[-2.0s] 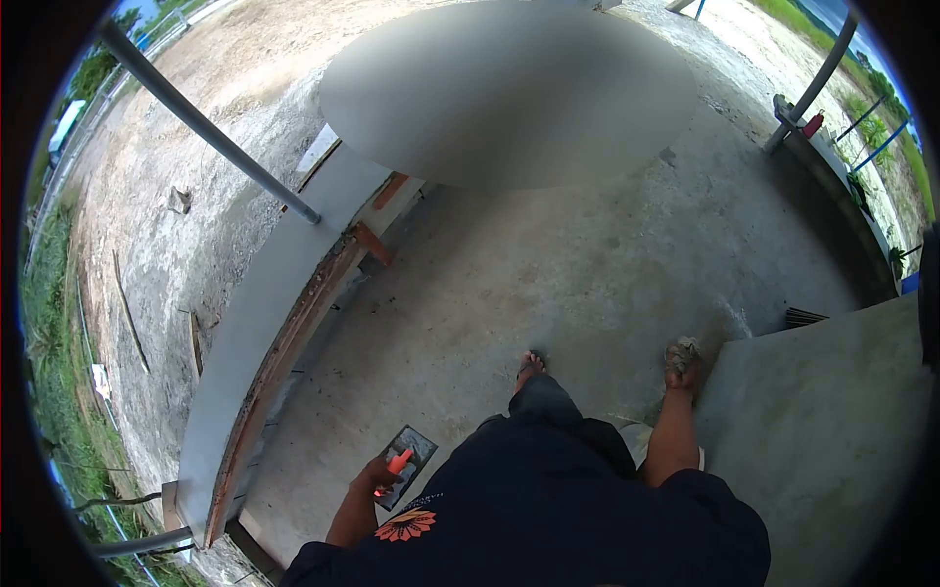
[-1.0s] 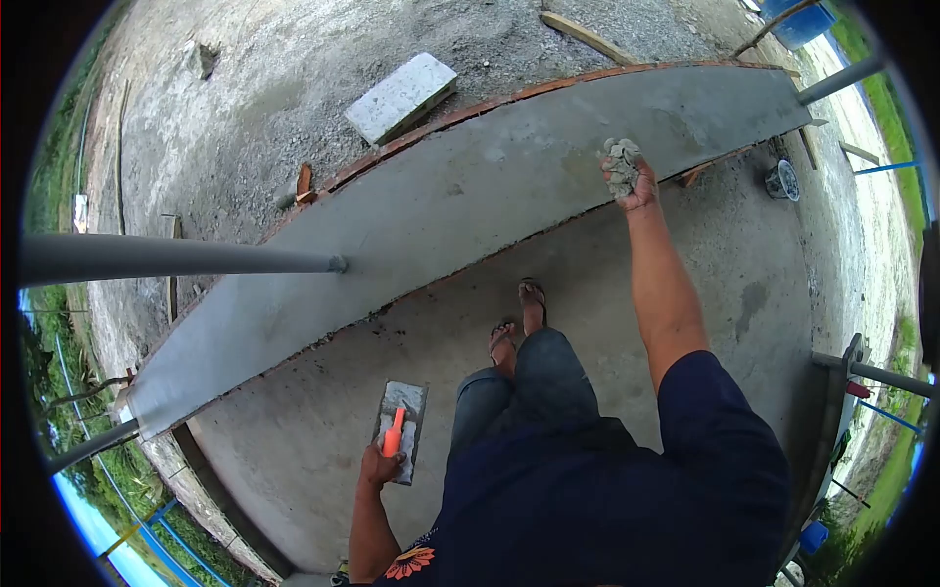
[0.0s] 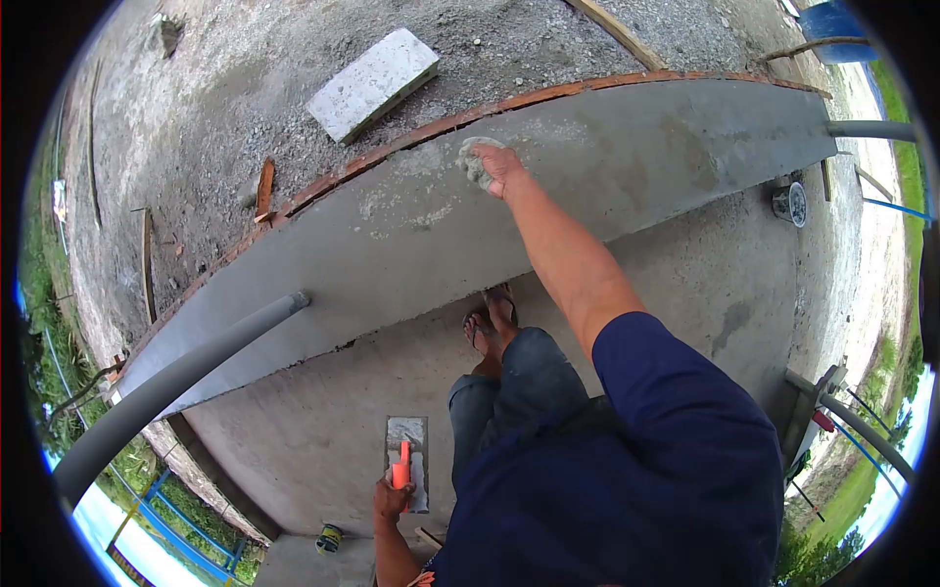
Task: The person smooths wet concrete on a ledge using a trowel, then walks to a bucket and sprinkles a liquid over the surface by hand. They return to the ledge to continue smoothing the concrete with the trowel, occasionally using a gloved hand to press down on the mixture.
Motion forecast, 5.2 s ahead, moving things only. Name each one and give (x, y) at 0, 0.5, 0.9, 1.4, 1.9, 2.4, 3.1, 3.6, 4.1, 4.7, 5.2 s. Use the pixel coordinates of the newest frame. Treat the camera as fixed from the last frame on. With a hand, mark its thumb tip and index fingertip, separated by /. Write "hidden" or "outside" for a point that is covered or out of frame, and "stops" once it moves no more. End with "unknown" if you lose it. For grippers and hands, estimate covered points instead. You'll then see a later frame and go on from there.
steel trowel with orange handle: (407, 464) (406, 470) (396, 453) (467, 445) (527, 426) (543, 400) (531, 402) (505, 438) (457, 444) (422, 416) (461, 455)
handful of gray cement mix: (474, 163) (557, 205) (608, 215) (629, 139) (637, 105) (651, 186) (634, 126) (460, 152) (470, 217) (456, 277) (379, 269)
left hand: (411, 485)/(407, 475) (411, 488)/(407, 479) (400, 476)/(396, 464) (477, 470)/(467, 461) (541, 454)/(525, 443) (551, 427)/(537, 413) (545, 429)/(525, 415) (519, 457)/(504, 444) (469, 464)/(459, 453) (432, 441)/(418, 424) (474, 470)/(464, 462)
right hand: (471, 149)/(467, 148) (550, 188)/(547, 186) (607, 202)/(604, 198) (625, 129)/(621, 134) (638, 94)/(634, 99) (658, 181)/(654, 182) (634, 129)/(635, 138) (458, 147)/(467, 154) (463, 215)/(470, 219) (457, 278)/(465, 271) (382, 270)/(384, 271)

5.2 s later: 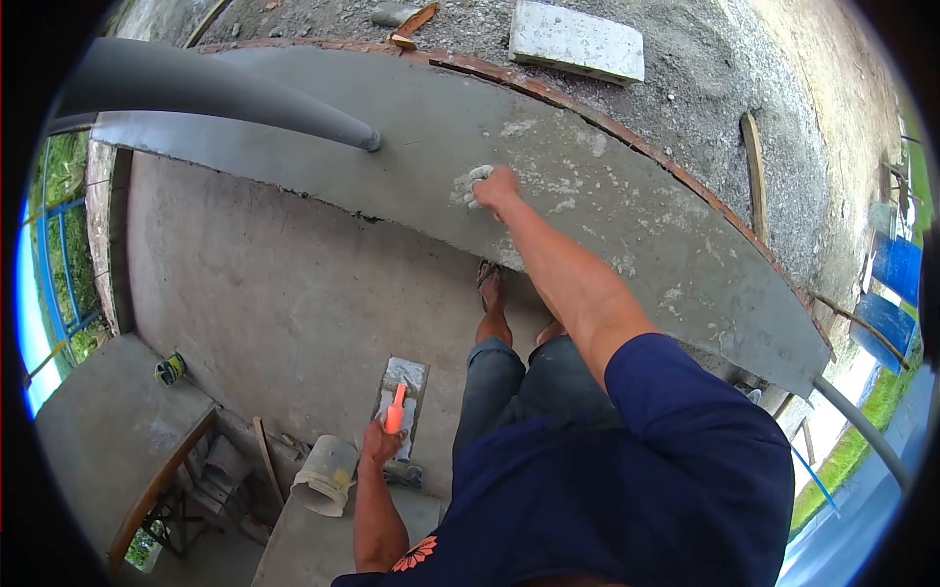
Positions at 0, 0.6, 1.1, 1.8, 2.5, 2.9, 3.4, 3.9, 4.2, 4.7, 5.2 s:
steel trowel with orange handle: (399, 408) (423, 352) (506, 364) (446, 185) (666, 276) (479, 213) (603, 201) (621, 201) (559, 161) (642, 189) (662, 215)
handful of gray cement mix: (476, 185) (654, 266) hidden hidden (676, 372) (690, 401) (666, 374) (664, 386) (664, 394) (670, 405) (672, 406)
left hand: (404, 431)/(396, 416) (415, 383)/(415, 365) (500, 398)/(495, 373) (435, 207)/(425, 198) (639, 287)/(634, 274) (477, 238)/(468, 231) (576, 208)/(572, 197) (594, 204)/(588, 198) (553, 187)/(549, 185) (651, 223)/(646, 220) (651, 240)/(645, 230)
right hand: (479, 188)/(477, 190) (658, 264)/(659, 262) (686, 255)/(696, 235) (671, 363)/(674, 343) (672, 378)/(675, 370) (682, 404)/(684, 397) (662, 378)/(663, 375) (658, 389)/(657, 386) (657, 397)/(656, 393) (662, 408)/(661, 405) (665, 408)/(664, 404)

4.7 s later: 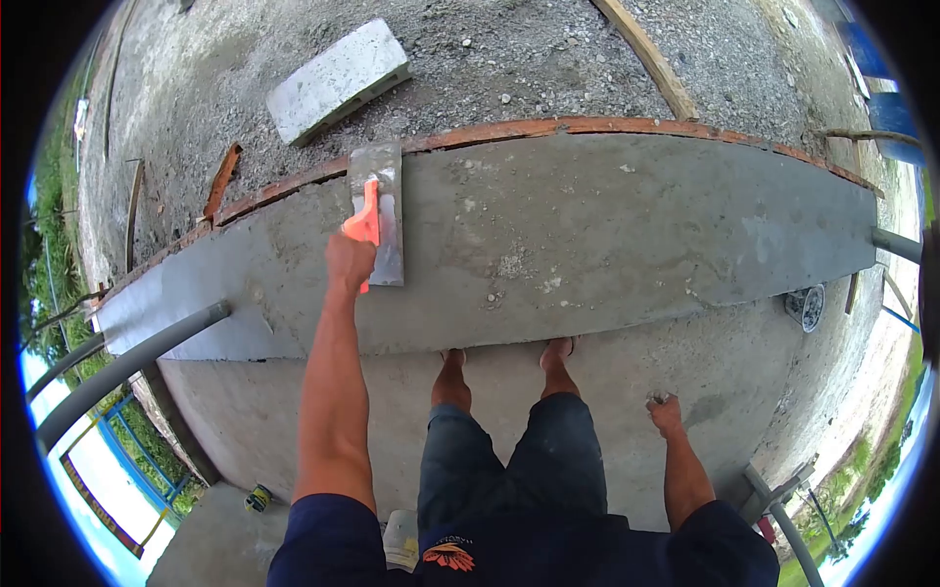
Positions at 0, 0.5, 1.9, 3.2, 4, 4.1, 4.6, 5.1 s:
steel trowel with orange handle: (376, 216) (437, 214) (259, 251) (308, 284) (484, 255) (464, 263) (609, 300) (253, 266)
handful of gray cement mix: (660, 398) (660, 399) (598, 386) (589, 379) (619, 405) (622, 409) (619, 433) (594, 404)
left hand: (416, 241)/(417, 237) (434, 258)/(432, 246) (240, 258)/(240, 256) (296, 313)/(298, 305) (437, 279)/(439, 270) (417, 289)/(419, 278) (572, 321)/(567, 304) (225, 271)/(221, 267)
right hand: (649, 406)/(648, 402) (650, 407)/(649, 401) (588, 392)/(586, 387) (580, 387)/(583, 384) (608, 410)/(608, 406) (611, 414)/(611, 410) (608, 433)/(609, 428) (584, 404)/(584, 400)

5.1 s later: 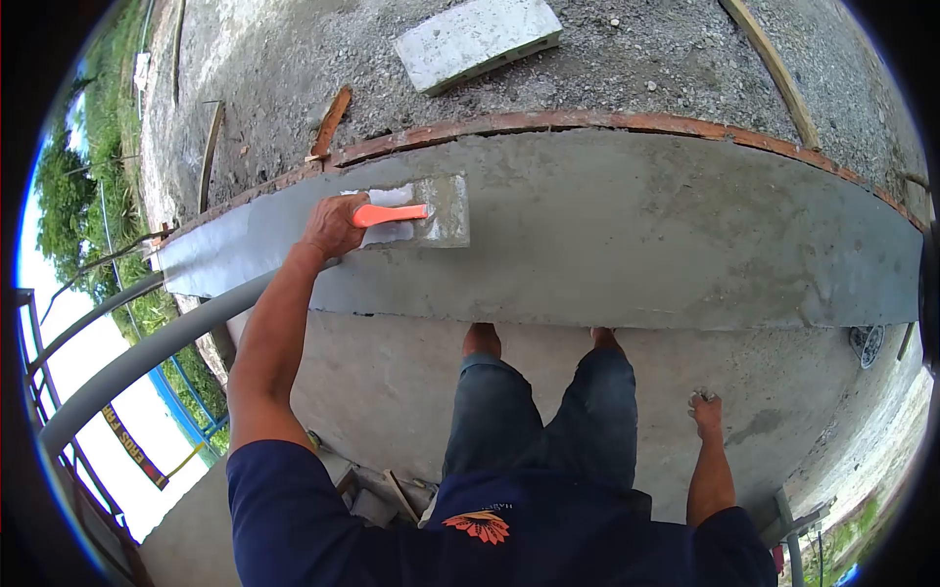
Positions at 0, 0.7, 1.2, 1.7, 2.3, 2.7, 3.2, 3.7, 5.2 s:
steel trowel with orange handle: (405, 214) (394, 202) (318, 165) (353, 169) (345, 216) (346, 213) (366, 215) (410, 210) (475, 229)
handful of gray cement mix: (702, 398) (613, 417) (614, 407) (610, 395) (632, 376) (642, 384) (637, 381) (631, 373) (642, 418)
left hand: (367, 216)/(363, 212) (369, 208)/(373, 202) (309, 188)/(311, 191) (349, 189)/(351, 192) (347, 237)/(347, 238) (349, 239)/(350, 236) (367, 239)/(363, 238) (402, 235)/(404, 232) (438, 228)/(441, 219)
right hand: (694, 396)/(693, 392) (603, 416)/(603, 414) (603, 403)/(603, 401) (602, 394)/(601, 391) (620, 376)/(619, 372) (628, 385)/(627, 381) (623, 382)/(626, 376) (617, 377)/(618, 372) (629, 416)/(631, 412)

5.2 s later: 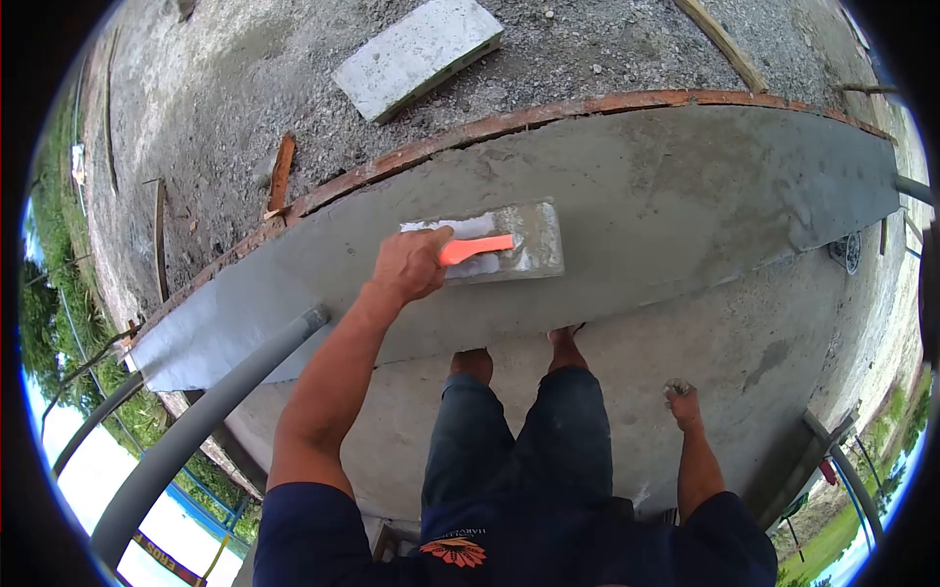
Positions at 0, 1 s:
steel trowel with orange handle: (482, 247) (356, 272)
handful of gray cement mix: (677, 387) (653, 383)
left hand: (441, 254)/(441, 245) (352, 299)/(349, 295)
right hand: (664, 390)/(664, 385) (641, 385)/(641, 379)

